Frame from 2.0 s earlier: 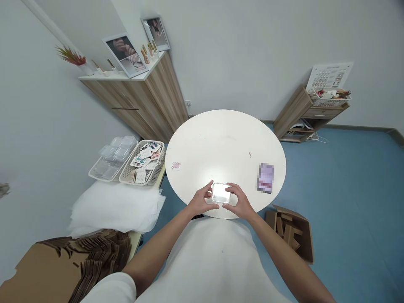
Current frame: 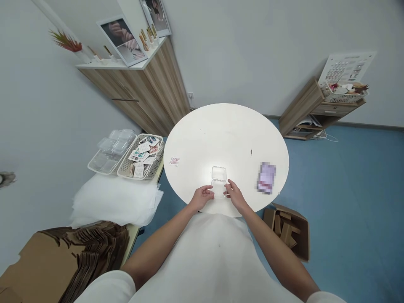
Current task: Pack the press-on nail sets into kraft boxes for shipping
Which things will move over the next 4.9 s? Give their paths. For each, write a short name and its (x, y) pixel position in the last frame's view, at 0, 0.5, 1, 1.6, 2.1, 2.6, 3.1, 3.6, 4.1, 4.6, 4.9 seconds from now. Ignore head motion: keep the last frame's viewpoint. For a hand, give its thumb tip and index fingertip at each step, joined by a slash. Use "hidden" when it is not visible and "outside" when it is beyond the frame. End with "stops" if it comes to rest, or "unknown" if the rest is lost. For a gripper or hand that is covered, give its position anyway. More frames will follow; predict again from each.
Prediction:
clear plastic hinged case: (219, 183) (219, 182) (219, 175) stops
card of pink press-on nails: (174, 161) (174, 161) (174, 161) (174, 161) (174, 161) (174, 162) (174, 162) (186, 166) (217, 181) stops
left hand: (214, 195)/(213, 188) (214, 192)/(211, 186) (215, 189)/(213, 181) (206, 194)/(206, 186) (170, 177)/(172, 170) (171, 168)/(172, 156) (171, 168)/(172, 158) (182, 173)/(185, 161) (211, 188)/(214, 175) stops
right hand: (227, 185)/(226, 179) (225, 191)/(223, 187) (223, 185)/(224, 180) (223, 190)/(229, 182) (193, 179)/(198, 171) (179, 168)/(181, 158) (179, 167)/(180, 159) (191, 174)/(193, 161) (221, 189)/(222, 176) stops

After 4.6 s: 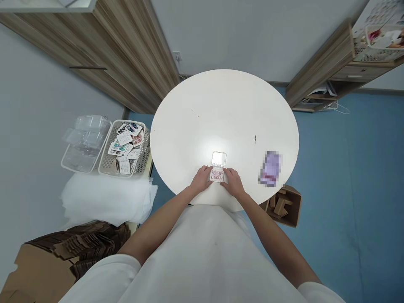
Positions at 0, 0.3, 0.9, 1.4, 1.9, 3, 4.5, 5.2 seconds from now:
clear plastic hinged case: (218, 165) (218, 165) (218, 165) (216, 170) (200, 180) (193, 190) (209, 189) (197, 182)
card of pink press-on nails: (217, 175) (217, 175) (217, 174) (214, 177) (199, 187) (191, 193) (208, 190) (197, 183)
left hand: (211, 183)/(214, 168) (211, 182)/(215, 168) (211, 182)/(214, 166) (211, 180)/(210, 171) (192, 185)/(195, 177) (185, 190)/(188, 185) (203, 195)/(207, 190) (191, 187)/(189, 178)
right hand: (222, 183)/(222, 169) (222, 183)/(223, 169) (222, 184)/(223, 170) (220, 183)/(222, 171) (209, 184)/(210, 177) (204, 186)/(201, 179) (215, 195)/(218, 182) (201, 187)/(207, 180)

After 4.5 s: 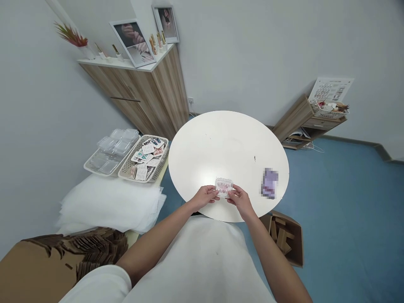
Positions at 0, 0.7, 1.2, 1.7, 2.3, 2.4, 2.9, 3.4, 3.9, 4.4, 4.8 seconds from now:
clear plastic hinged case: (223, 189) (211, 187) (184, 170) (180, 162) stops
card of pink press-on nails: (223, 189) (211, 187) (184, 171) (180, 162) stops
left hand: (220, 192)/(221, 192) (205, 190)/(203, 184) (182, 176)/(179, 169) (177, 170)/(175, 161) (176, 169)/(175, 161) (176, 169)/(175, 161) (176, 178)/(175, 172) (187, 201)/(187, 197) (146, 230)/(146, 225) (125, 232)/(120, 222) (123, 199)/(119, 201)
right hand: (229, 192)/(229, 185) (215, 190)/(219, 186) (188, 175)/(192, 170) (183, 167)/(187, 163) (182, 167)/(188, 162) (182, 167)/(189, 162) (181, 178)/(190, 171) (197, 198)/(197, 193) (163, 216)/(164, 210) (130, 220)/(137, 212) (133, 203)/(143, 191)

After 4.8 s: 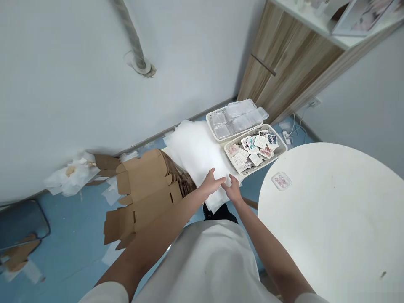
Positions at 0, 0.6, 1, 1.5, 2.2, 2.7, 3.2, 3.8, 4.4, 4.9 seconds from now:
white foam wrapping sheet: (199, 157) (199, 152) (200, 153) (205, 163) (279, 220) (318, 248) (311, 248) stops
left hand: (224, 178)/(214, 169) (222, 166)/(211, 167) (223, 171)/(222, 177) (238, 214)/(236, 199) (265, 230)/(250, 204) (299, 236)/(292, 221) (296, 228)/(293, 218) (290, 245)/(295, 233) (285, 227)/(287, 210) (269, 183)/(271, 170)
right hand: (222, 182)/(229, 174) (224, 174)/(223, 169) (225, 178)/(224, 175) (232, 186)/(231, 179) (317, 259)/(308, 247) (344, 287)/(335, 278) (324, 283)/(335, 275) unknown

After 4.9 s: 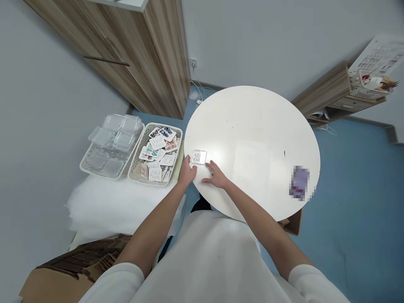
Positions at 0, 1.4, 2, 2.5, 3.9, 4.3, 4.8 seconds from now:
clear plastic hinged case: (199, 157) (251, 198) (251, 197) (251, 198) hidden hidden hidden
card of pink press-on nails: (198, 157) (198, 157) (198, 157) (247, 195) hidden hidden hidden
left hand: (194, 167)/(189, 155) (243, 205)/(246, 198) (241, 212)/(244, 196) (239, 201)/(242, 194) (249, 211)/(246, 200) (251, 207)/(257, 196) (248, 195)/(249, 192)
right hand: (202, 182)/(206, 164) (260, 209)/(254, 203) (257, 209)/(254, 202) (255, 209)/(254, 201) (258, 210)/(253, 207) (257, 206)/(252, 201) (257, 197)/(254, 193)

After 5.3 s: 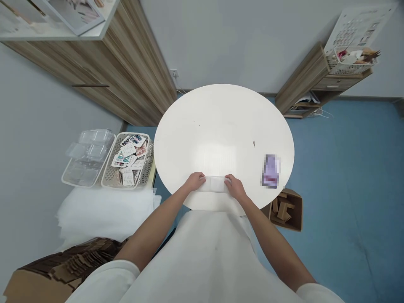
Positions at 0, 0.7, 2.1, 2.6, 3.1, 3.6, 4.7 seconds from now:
white foam wrapping sheet: (217, 170) (215, 178) (214, 180) (215, 181) (213, 182) (209, 181) (209, 180)
left hand: (205, 180)/(204, 181) (210, 201)/(214, 188) (212, 203)/(218, 189) (212, 204)/(217, 190) (212, 206)/(217, 190) (212, 207)/(220, 192) (203, 190)/(201, 190)
right hand: (228, 181)/(225, 178) (222, 202)/(219, 191) (225, 190)/(228, 183) (228, 189)/(239, 184) (225, 188)/(225, 184) (222, 191)/(219, 182) (218, 194)/(217, 182)

